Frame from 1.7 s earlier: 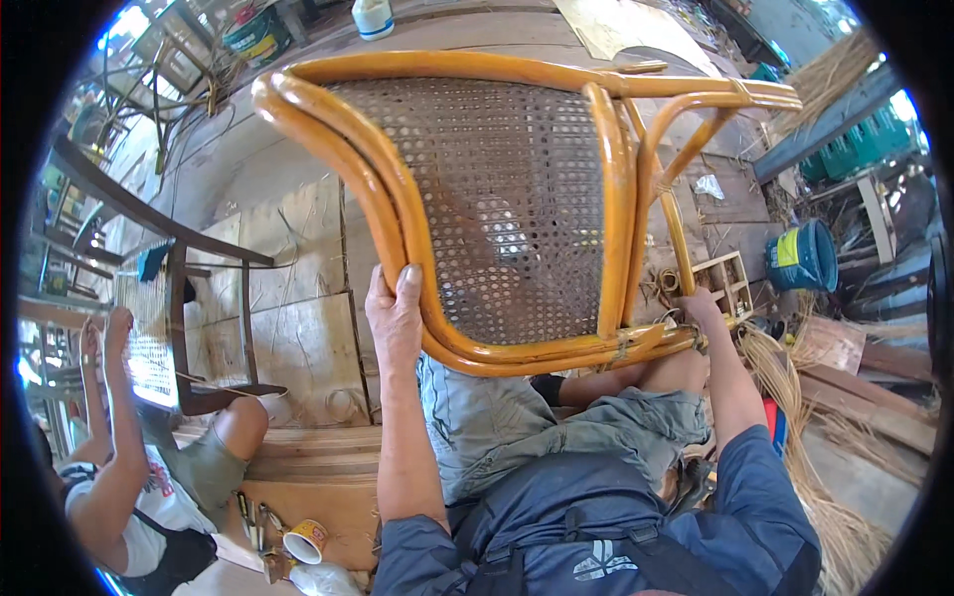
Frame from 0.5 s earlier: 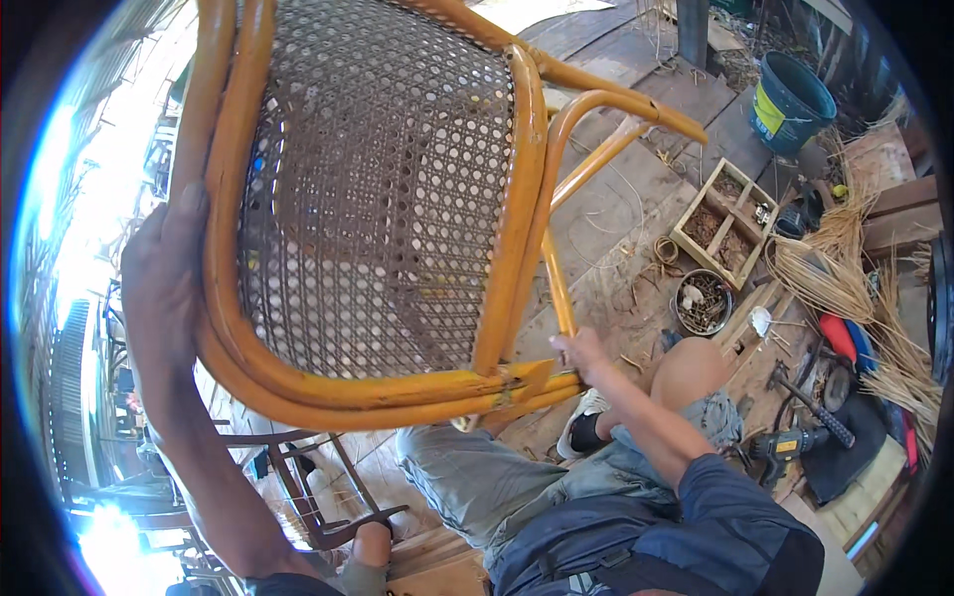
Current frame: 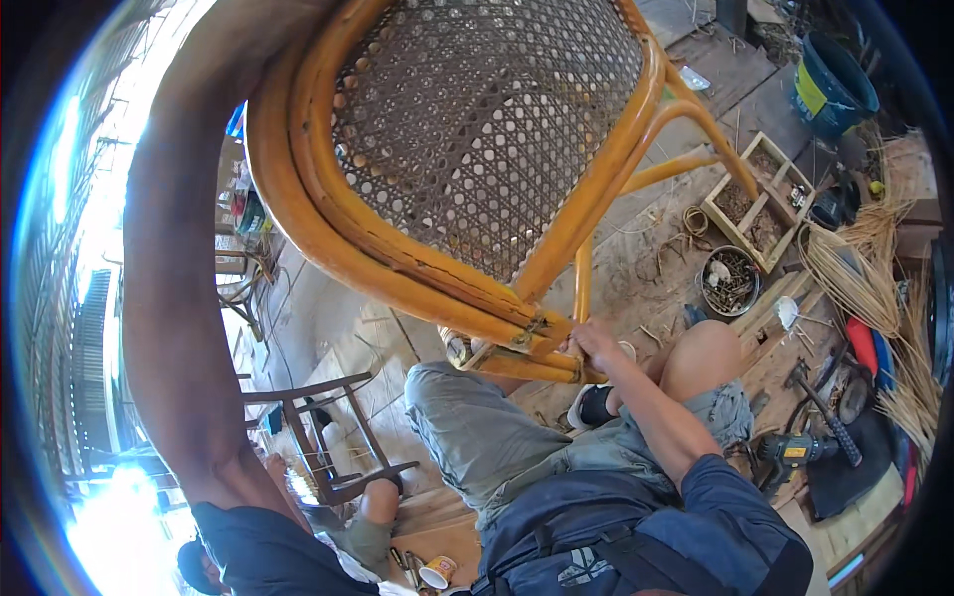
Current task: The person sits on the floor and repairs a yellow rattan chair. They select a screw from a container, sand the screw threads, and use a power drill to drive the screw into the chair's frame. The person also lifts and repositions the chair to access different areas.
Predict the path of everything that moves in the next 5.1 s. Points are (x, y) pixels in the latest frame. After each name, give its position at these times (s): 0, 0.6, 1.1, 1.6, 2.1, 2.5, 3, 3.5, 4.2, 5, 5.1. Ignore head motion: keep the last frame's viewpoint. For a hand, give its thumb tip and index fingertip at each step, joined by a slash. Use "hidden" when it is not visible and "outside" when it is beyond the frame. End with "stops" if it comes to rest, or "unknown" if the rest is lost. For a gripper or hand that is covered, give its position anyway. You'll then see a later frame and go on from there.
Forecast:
yellow rattan chair with woven cane panels: (499, 186) (488, 220) (500, 223) (499, 222) (499, 232) (497, 267) (493, 244) (488, 246) (552, 194) stops
left hand: outside outside/(359, 24) outside/(319, 1) outside outside/(327, 0) (250, 148)/(234, 132) (400, 304)/(410, 282) (429, 324)/(438, 310) (434, 367)/(409, 325) (444, 351)/(433, 318) (446, 352)/(436, 320)
right hand: (557, 325)/(560, 332) (513, 365)/(515, 373) (547, 341)/(546, 348) (482, 257)/(479, 278) (471, 227)/(487, 261) (503, 260)/(514, 292) (520, 286)/(534, 285) (518, 322)/(499, 299) (521, 361)/(508, 335) (519, 350)/(511, 323) (522, 350)/(515, 325)

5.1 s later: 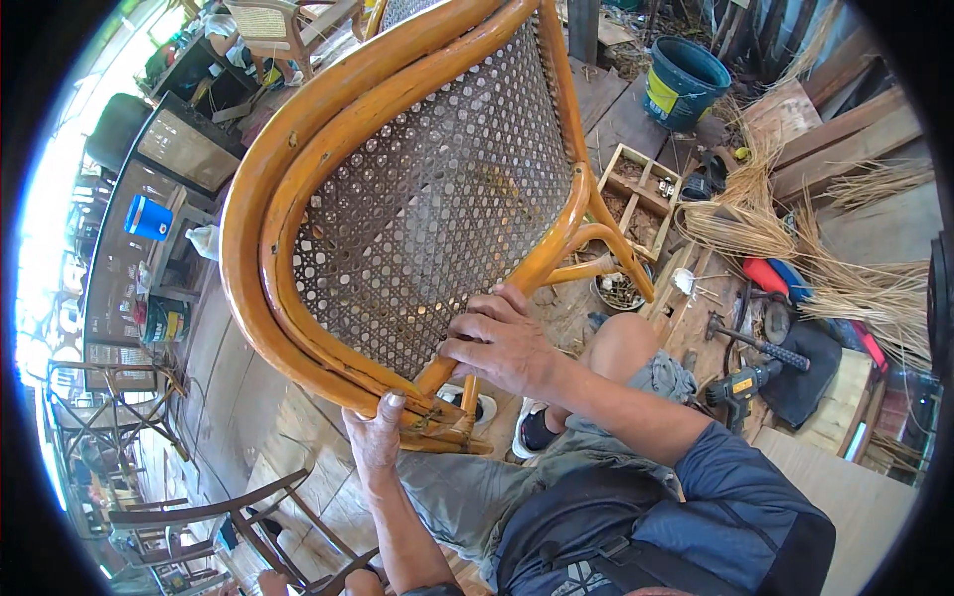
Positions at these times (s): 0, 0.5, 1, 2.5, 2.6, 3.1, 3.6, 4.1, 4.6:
yellow rattan chair with woven cane panels: (450, 231) (458, 246) (440, 282) (405, 268) stops
left hand: (393, 395)/(371, 374) (411, 407)/(391, 388) (405, 401)/(388, 386) (315, 291)/(332, 282) (313, 292)/(330, 282) (308, 286)/(321, 276) (307, 284)/(325, 271) (295, 282)/(331, 263) (298, 286)/(331, 267)
right hand: (461, 377)/(450, 353) (620, 194)/(593, 165) (604, 209)/(601, 179) (533, 381)/(537, 376) (532, 382)/(537, 378) (486, 340)/(487, 344) (412, 317)/(400, 292) (388, 292)/(376, 255) (390, 291)/(375, 254)

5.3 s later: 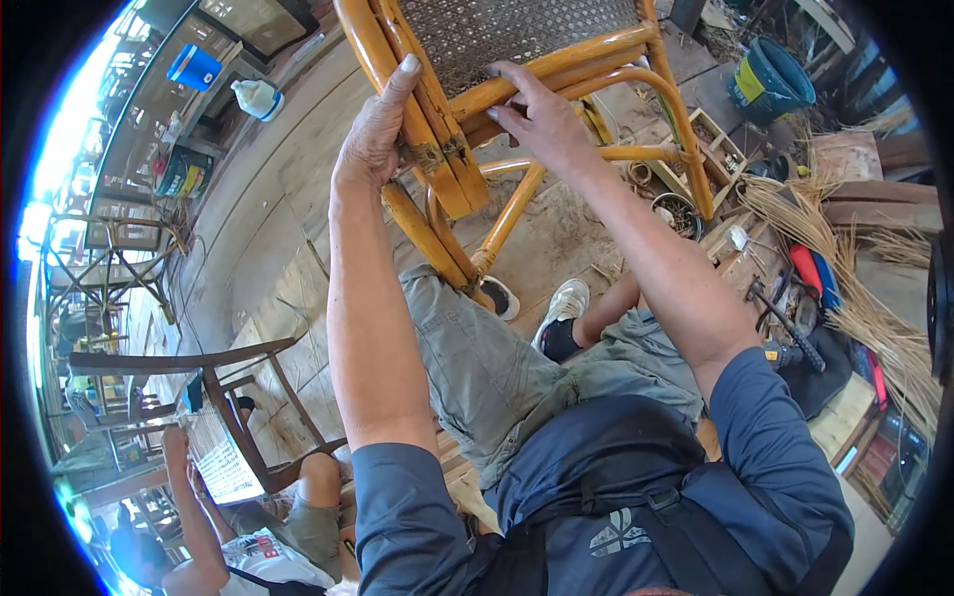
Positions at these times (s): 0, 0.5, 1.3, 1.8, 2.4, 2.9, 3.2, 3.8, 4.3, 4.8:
yellow rattan chair with woven cane panels: (522, 89) (509, 93) (507, 93) (498, 94) (497, 96) (500, 94) (497, 90) (504, 88) (519, 123) (505, 110)
left hand: (409, 63)/(425, 77) (398, 52)/(414, 67) (402, 51)/(416, 68) (390, 51)/(402, 65) unknown
right hand: (490, 113)/(494, 74) (471, 110)/(488, 71) (470, 111)/(483, 74) (468, 100)/(478, 65) (467, 101)/(480, 64) (468, 103)/(478, 65) (472, 107)/(478, 67) (473, 109)/(477, 67) (513, 177)/(515, 132) (515, 164)/(528, 117)

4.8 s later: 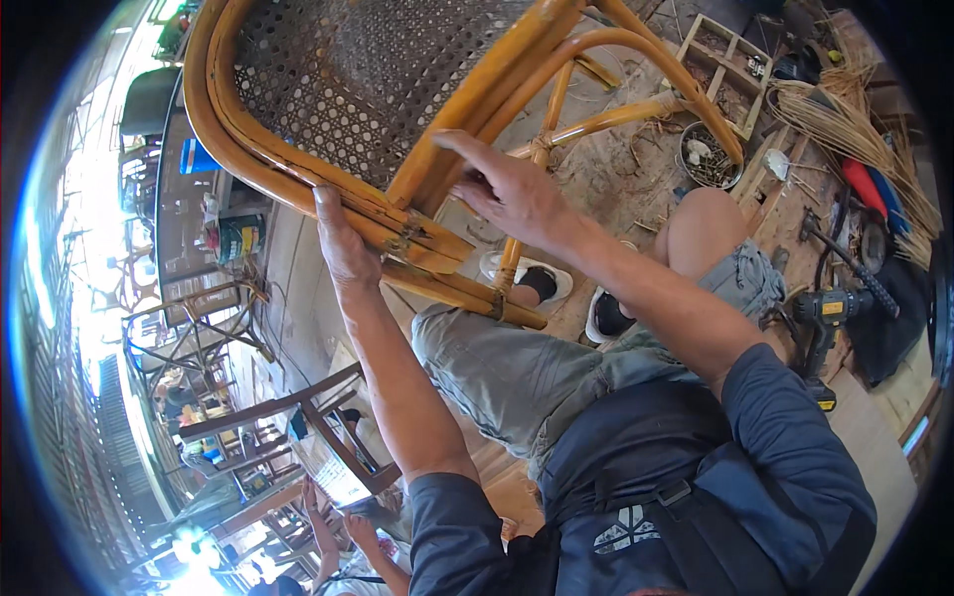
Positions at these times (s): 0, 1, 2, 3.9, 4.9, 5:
yellow rattan chair with woven cane panels: (440, 134) (416, 115) (516, 117) (372, 267) (400, 229) (398, 218)
left hand: (316, 192)/(339, 176) (289, 165)/(311, 158) outside (230, 337)/(241, 316) (291, 301)/(304, 281) (293, 301)/(308, 282)
right hand: (458, 195)/(449, 144) (526, 218)/(525, 239) (528, 254)/(529, 269) (527, 206)/(538, 208) (549, 163)/(570, 165) (530, 132)/(548, 133)

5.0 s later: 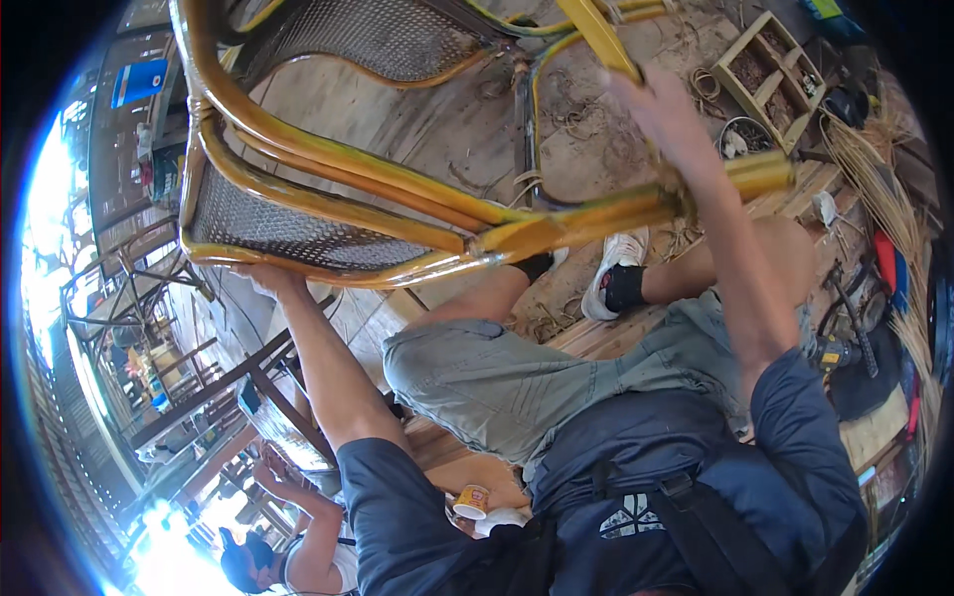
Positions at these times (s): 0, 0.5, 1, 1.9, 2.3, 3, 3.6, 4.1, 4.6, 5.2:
yellow rattan chair with woven cane panels: (380, 164) (397, 175) (441, 179) (418, 140) (413, 116) (422, 121) (429, 122) (434, 116) (457, 75) (453, 74)
left hand: (233, 268)/(250, 236) (365, 265)/(388, 235) (446, 239)/(464, 218) (483, 171)/(442, 179) (505, 163)/(461, 175) (546, 134)/(516, 136) (565, 108)/(559, 92) (560, 111)/(558, 99) (551, 116)/(545, 104) (551, 115)/(547, 101)
right hand: (602, 85)/(617, 90) outside outside outside outside outside (599, 101)/(598, 101) (588, 99)/(583, 101) (588, 127)/(577, 129) (591, 74)/(581, 73)

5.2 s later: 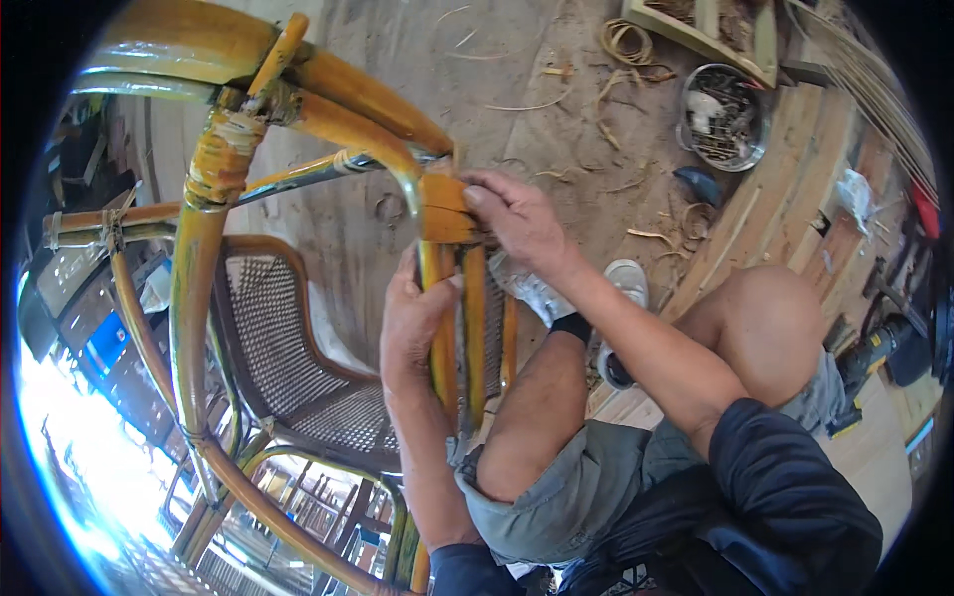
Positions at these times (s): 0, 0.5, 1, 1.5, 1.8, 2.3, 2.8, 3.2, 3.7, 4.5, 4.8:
yellow rattan chair with woven cane panels: (328, 305) (322, 317) (319, 317) (315, 311) (318, 320) (313, 330) (313, 330) (313, 330) (313, 330) (350, 362) (354, 376)
small knife with a dark handle: hidden hidden (833, 336) (833, 336) (833, 336) (833, 336) (833, 336) (834, 337) (904, 324) (564, 302) (538, 304)
left hand: (457, 282)/(445, 243) (441, 257)/(426, 221) (436, 259)/(428, 253) (421, 240)/(410, 240) (412, 267)/(401, 252) (412, 379)/(386, 356) (402, 459)/(377, 423) (464, 507)/(443, 473) (448, 472)/(427, 441) (467, 294)/(448, 249) (469, 301)/(454, 252)
right hand: (468, 196)/(458, 187) (568, 285)/(554, 249) (892, 206)/(893, 182) (891, 261)/(892, 243) (890, 279)/(891, 265) (888, 257)/(890, 243) (864, 325)/(865, 312) (828, 346)/(840, 327) (912, 317)/(914, 293) (580, 327)/(575, 278) (564, 316)/(541, 273)

